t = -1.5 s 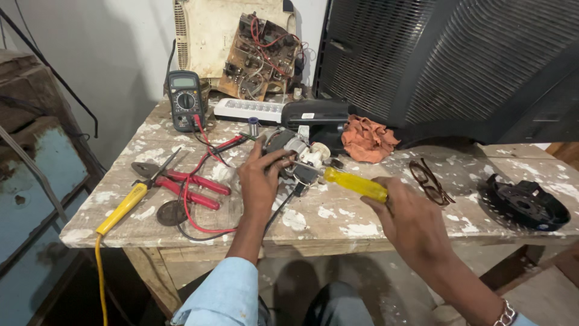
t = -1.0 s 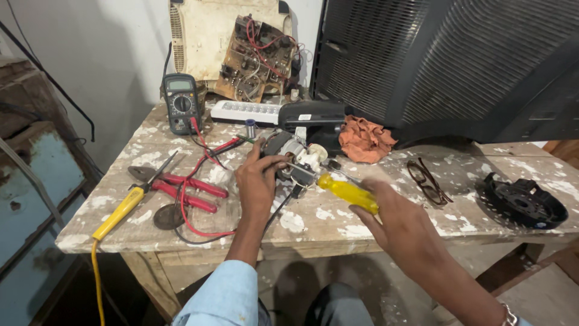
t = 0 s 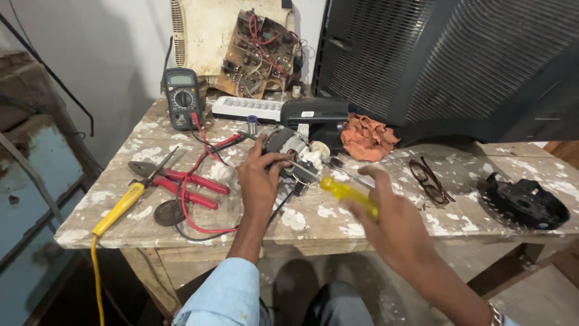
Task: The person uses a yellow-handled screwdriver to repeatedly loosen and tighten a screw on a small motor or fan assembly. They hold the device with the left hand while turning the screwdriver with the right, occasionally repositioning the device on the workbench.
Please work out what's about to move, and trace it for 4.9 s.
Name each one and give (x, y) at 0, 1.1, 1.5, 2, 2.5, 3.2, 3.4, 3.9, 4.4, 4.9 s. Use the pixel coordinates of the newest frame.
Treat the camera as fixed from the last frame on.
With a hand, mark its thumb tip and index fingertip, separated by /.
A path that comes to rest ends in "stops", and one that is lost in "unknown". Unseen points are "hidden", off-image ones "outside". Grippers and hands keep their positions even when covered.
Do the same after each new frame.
left hand: (285, 163)/(288, 152) (292, 167)/(254, 141) (290, 165)/(261, 146) (287, 160)/(283, 150) (292, 162)/(273, 136) (290, 163)/(283, 142) (284, 162)/(287, 151) (289, 166)/(277, 139) (291, 163)/(283, 142) (291, 161)/(286, 152)
right hand: (355, 203)/(366, 182) (370, 213)/(338, 182) (351, 185)/(347, 207) (348, 193)/(348, 199) (368, 206)/(339, 184) (347, 175)/(342, 189) (348, 183)/(351, 183) (370, 211)/(333, 187) (342, 187)/(340, 182) (349, 187)/(347, 184)

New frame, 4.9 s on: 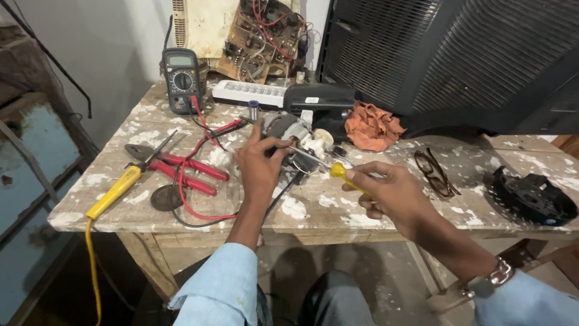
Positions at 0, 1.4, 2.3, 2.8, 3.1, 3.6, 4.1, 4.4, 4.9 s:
left hand: (293, 149)/(288, 140) (293, 151)/(285, 128) (291, 153)/(266, 120) (294, 155)/(280, 127) (295, 153)/(282, 126) (290, 147)/(285, 142) (290, 153)/(269, 125) stops
right hand: (352, 177)/(349, 175) (347, 173)/(342, 183) (364, 198)/(333, 173) (335, 192)/(331, 167) (344, 167)/(338, 170) (345, 186)/(346, 171) (371, 189)/(338, 169) (367, 193)/(335, 169) (350, 161)/(363, 192)

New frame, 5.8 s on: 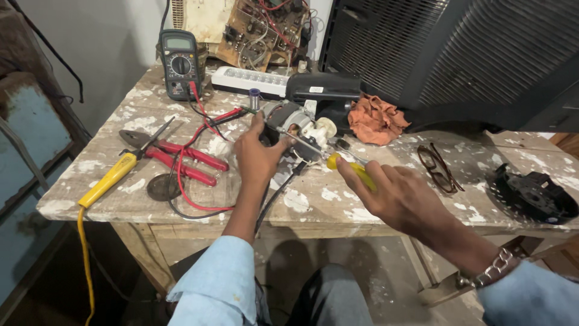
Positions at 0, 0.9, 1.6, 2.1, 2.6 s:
right hand: (374, 183)/(341, 157) (341, 180)/(342, 175) (374, 171)/(342, 150) (368, 183)/(343, 155) (346, 174)/(342, 178)

